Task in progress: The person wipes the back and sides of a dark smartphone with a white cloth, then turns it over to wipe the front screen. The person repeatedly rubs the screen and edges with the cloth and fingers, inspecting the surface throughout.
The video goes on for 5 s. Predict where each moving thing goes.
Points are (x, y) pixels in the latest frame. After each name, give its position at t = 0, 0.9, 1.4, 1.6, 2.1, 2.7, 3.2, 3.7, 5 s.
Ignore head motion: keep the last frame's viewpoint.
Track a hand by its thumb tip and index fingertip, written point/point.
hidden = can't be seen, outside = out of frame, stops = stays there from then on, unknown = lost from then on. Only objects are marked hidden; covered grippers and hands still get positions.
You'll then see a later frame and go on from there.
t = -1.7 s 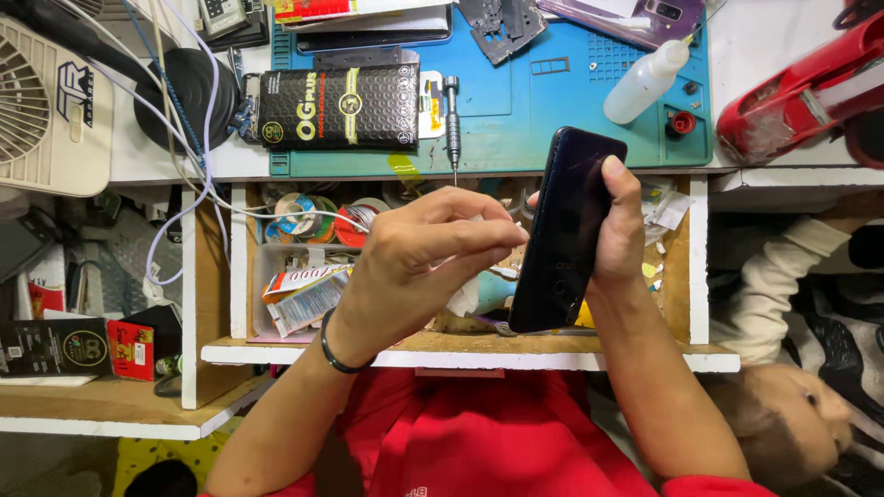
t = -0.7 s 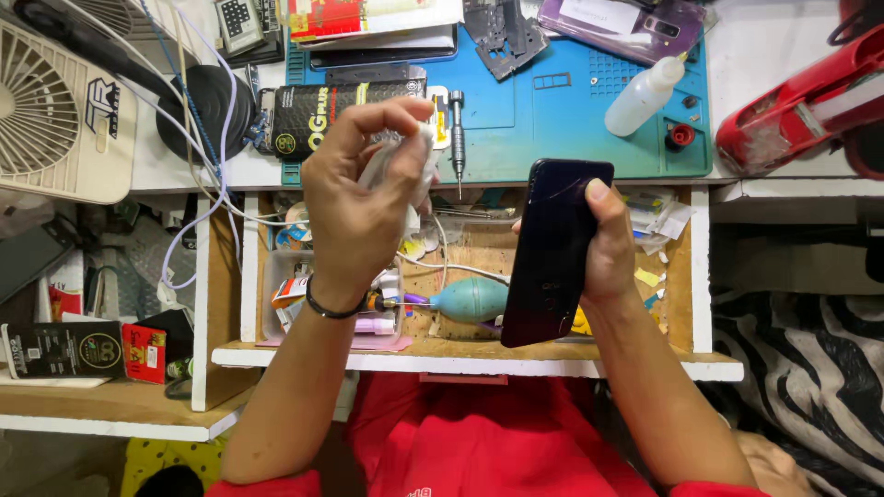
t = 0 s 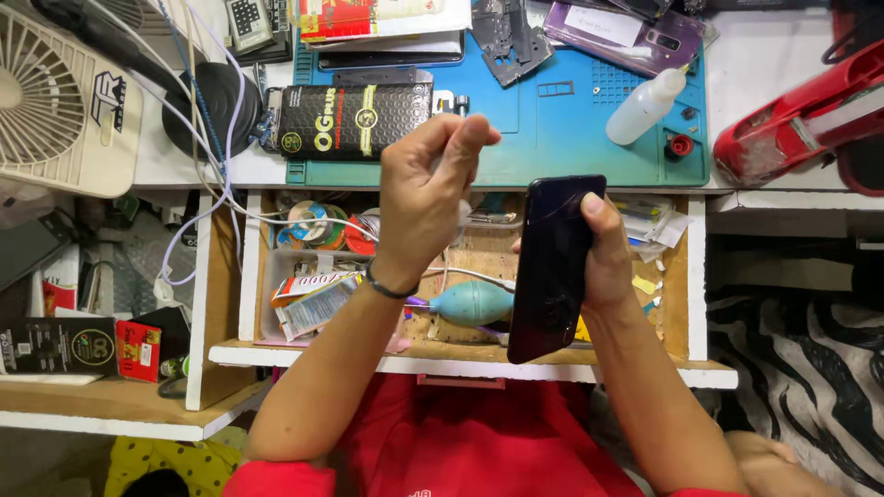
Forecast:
dark smartphone: (555, 269) (570, 278) (568, 266) (561, 259) stops
white cloth: (460, 210) (491, 226) (462, 207) (485, 238) (480, 233) (451, 252) (429, 268) hidden (414, 244)
left hand: (482, 123)/(500, 147) (570, 247)/(559, 165) (514, 184)/(522, 174) (539, 232)/(536, 197) (524, 210)/(532, 210) (470, 192)/(476, 238) (486, 253)/(466, 267) (467, 207)/(486, 191) (453, 222)/(456, 169)
right hand: (582, 210)/(560, 207) (589, 198)/(529, 214) (607, 182)/(562, 204) (593, 196)/(556, 188) (607, 205)/(581, 184) (595, 196)/(567, 194) (594, 191)/(572, 192) (584, 195)/(563, 193) (594, 189)/(571, 191)

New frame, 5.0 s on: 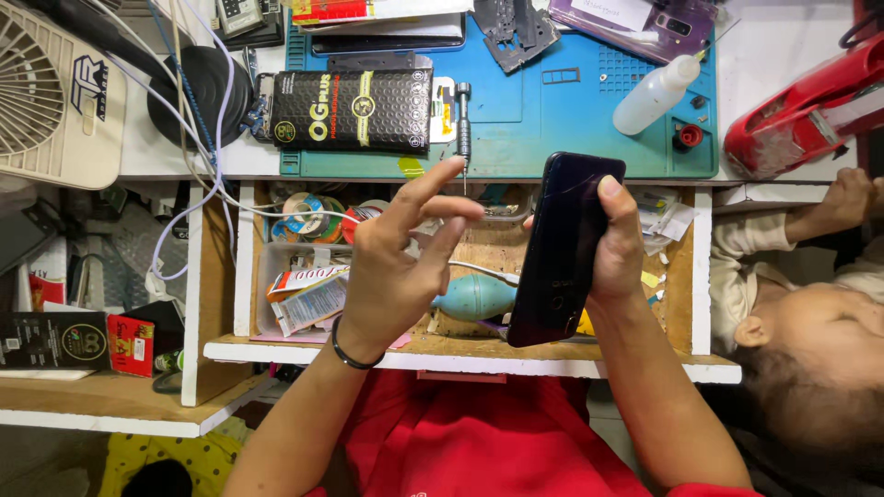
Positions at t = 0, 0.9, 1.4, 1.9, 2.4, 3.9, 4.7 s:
dark smartphone: (564, 250) (548, 254) (536, 255) (558, 247) (565, 252) (551, 277) (546, 285)
white cloth: (416, 243) (466, 221) (467, 204) (417, 225) (451, 246) (504, 210) (482, 213)
left hand: (457, 219)/(460, 164) (526, 201)/(528, 185) (525, 192)/(521, 184) (440, 219)/(471, 153) (467, 234)/(479, 181) (531, 198)/(528, 187) (535, 206)/(543, 184)
right hand: (602, 184)/(578, 185) (593, 194)/(573, 194) (561, 213)/(539, 185) (571, 199)/(555, 197) (581, 211)/(566, 195) (550, 238)/(532, 215) (544, 252)/(535, 214)

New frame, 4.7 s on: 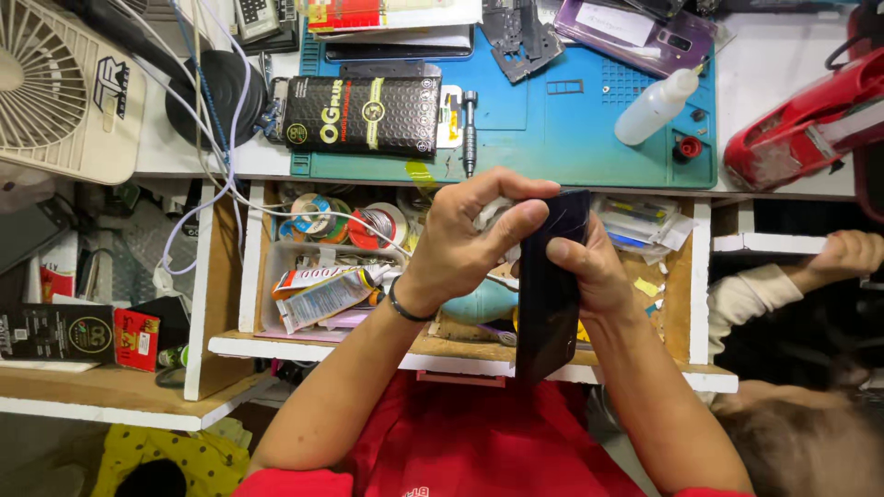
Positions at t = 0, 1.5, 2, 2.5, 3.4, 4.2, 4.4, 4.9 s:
dark smartphone: (551, 286) (551, 258) (555, 252) (542, 268) (537, 281) (527, 284) (536, 277) (526, 278)
white cloth: (492, 213) hidden hidden (422, 217) hidden hidden hidden hidden
left hand: (543, 207)/(551, 187) (490, 266)/(533, 228) (504, 244)/(552, 186) (434, 206)/(438, 107) (520, 202)/(521, 192) (509, 212)/(493, 246) (469, 177)/(494, 150) (505, 230)/(512, 208)
right hand: (549, 254)/(542, 218) (553, 223)/(549, 190) (544, 213)/(550, 185) (533, 233)/(532, 209) (523, 245)/(530, 222) (512, 256)/(521, 237) (518, 254)/(531, 234) (502, 265)/(523, 257)

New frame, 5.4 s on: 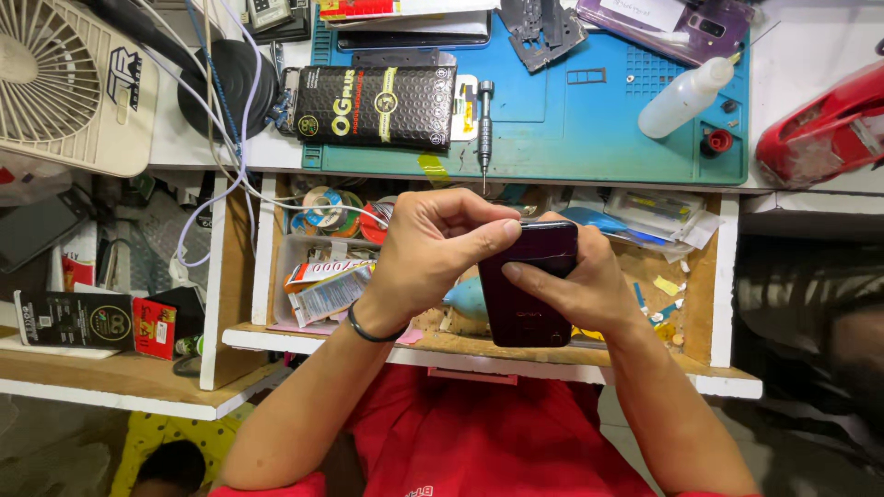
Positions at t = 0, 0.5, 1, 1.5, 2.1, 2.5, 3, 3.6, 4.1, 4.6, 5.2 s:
dark smartphone: (529, 283) (528, 286) (529, 296) (505, 195) (516, 263) (512, 265) (509, 268) (508, 271) (521, 281) (472, 315) (470, 318)
left hand: (514, 229)/(513, 212) (538, 228)/(547, 212) (538, 248)/(545, 217) (397, 171)/(400, 160) (474, 229)/(483, 172) (487, 199)/(500, 187) (509, 207)/(509, 145) (541, 214)/(548, 155) (410, 208)/(424, 150) (416, 297)/(442, 268) (397, 311)/(413, 319)
right hand: (504, 269)/(521, 261) (503, 271)/(524, 267) (493, 275)/(502, 266) (695, 217)/(535, 184) (522, 251)/(516, 263) (510, 248)/(516, 273) (507, 251)/(521, 270) (516, 255)/(510, 258) (517, 292)/(548, 292) (486, 304)/(454, 281) (471, 313)/(447, 291)

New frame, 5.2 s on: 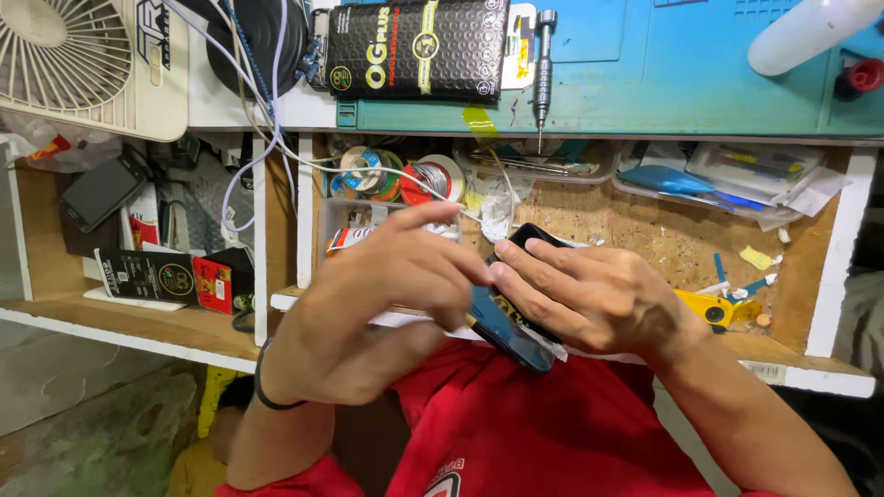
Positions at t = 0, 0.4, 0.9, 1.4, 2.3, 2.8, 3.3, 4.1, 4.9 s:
dark smartphone: (522, 306) (586, 275) (605, 257) (603, 251) (644, 235) (640, 252) (643, 212) (653, 204) (651, 207)
left hand: (437, 326)/(456, 327) (460, 262)/(465, 182) (584, 197)/(604, 175) (579, 138)/(586, 149) (629, 256)/(615, 72) (641, 150)/(673, 98) (622, 267)/(615, 153) (639, 260)/(624, 146) (634, 261)/(622, 150)
right hand: (523, 301)/(496, 274) (571, 286)/(554, 249) (624, 250)/(615, 196) (616, 211)/(609, 243) (690, 182)/(633, 162) (676, 195)/(620, 182) (688, 168)/(631, 143) (690, 165)/(664, 136) (681, 171)/(653, 146)

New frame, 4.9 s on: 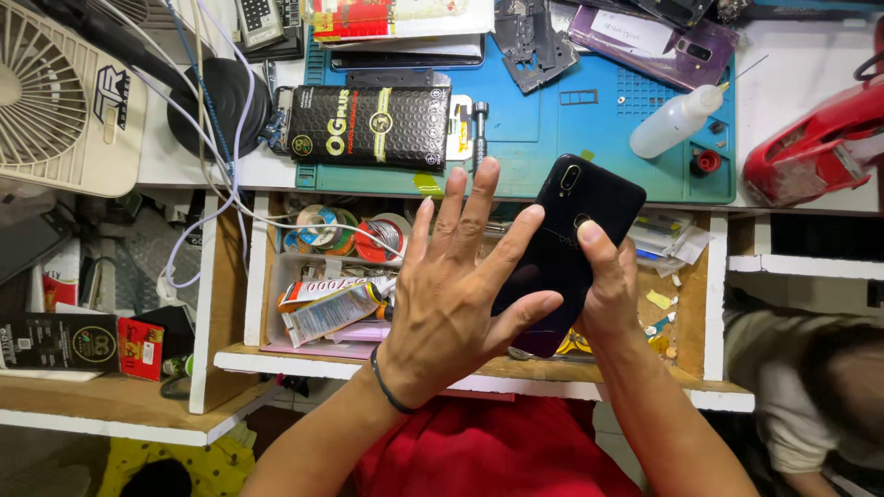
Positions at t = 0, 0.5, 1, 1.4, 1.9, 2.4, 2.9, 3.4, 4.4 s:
dark smartphone: (569, 255) (570, 255) (573, 271) (567, 283) (552, 290) (531, 267) (552, 262) (556, 244) (559, 216)
left hand: (558, 299)/(541, 210) (543, 278)/(536, 193) (536, 316)/(527, 256) (536, 305)/(542, 263) (537, 244)/(542, 238) (520, 215)/(527, 209) (532, 277)/(512, 214) (522, 251)/(537, 186) (535, 167)/(560, 94)
right hand: (588, 226)/(566, 208) (600, 224)/(559, 201) (611, 231)/(557, 222) (597, 247)/(552, 241) (583, 253)/(547, 222) (528, 262)/(521, 228) (553, 249)/(533, 229) (546, 228)/(546, 196) (560, 197)/(557, 174)

